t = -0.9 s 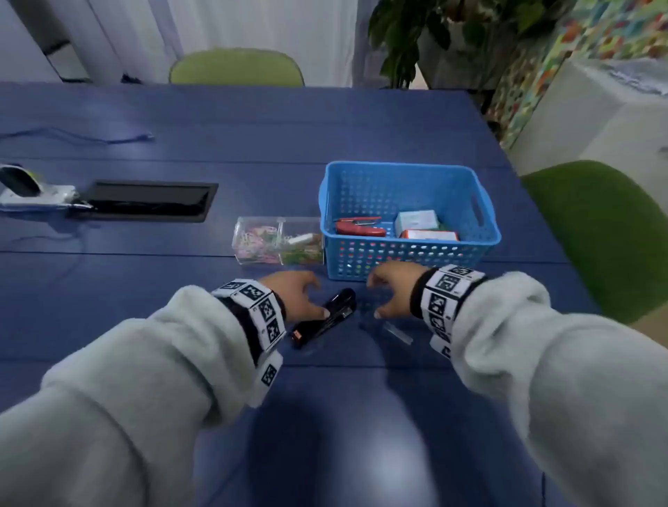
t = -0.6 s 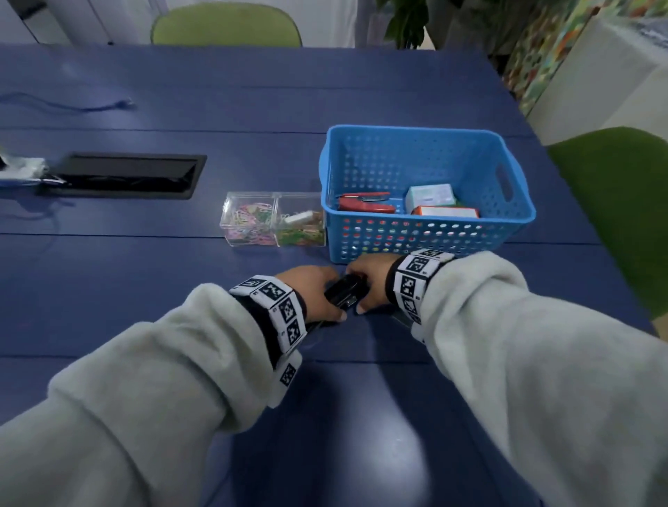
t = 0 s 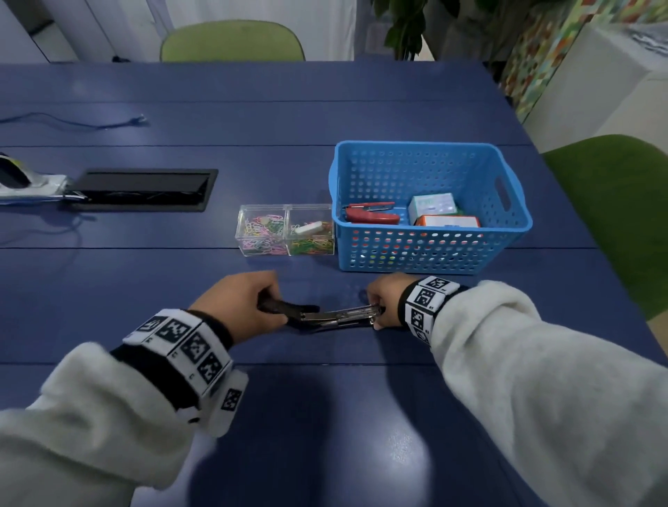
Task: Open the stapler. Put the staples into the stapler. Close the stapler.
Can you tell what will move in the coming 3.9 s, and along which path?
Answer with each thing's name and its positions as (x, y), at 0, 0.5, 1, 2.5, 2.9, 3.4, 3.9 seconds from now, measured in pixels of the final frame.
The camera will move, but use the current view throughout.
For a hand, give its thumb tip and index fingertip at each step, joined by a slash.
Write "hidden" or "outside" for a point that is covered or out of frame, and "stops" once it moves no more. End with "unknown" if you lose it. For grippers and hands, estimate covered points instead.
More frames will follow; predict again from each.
black stapler: (326, 317) (337, 318) (347, 321) (323, 316) (338, 309) (362, 296) (368, 300)
silver strip of staples: hidden hidden (408, 323) (359, 315) (364, 308) hidden hidden
left hand: (284, 318)/(277, 307) (301, 332)/(333, 298) (302, 326)/(340, 303) (275, 329)/(280, 306) (298, 305)/(302, 284) (364, 312)/(370, 284) (346, 288)/(344, 278)
right hand: (373, 327)/(375, 309) (375, 328)/(376, 308) (419, 335)/(425, 326) (369, 324)/(374, 316) (376, 316)/(384, 309) (361, 299)/(375, 288) (388, 288)/(384, 287)

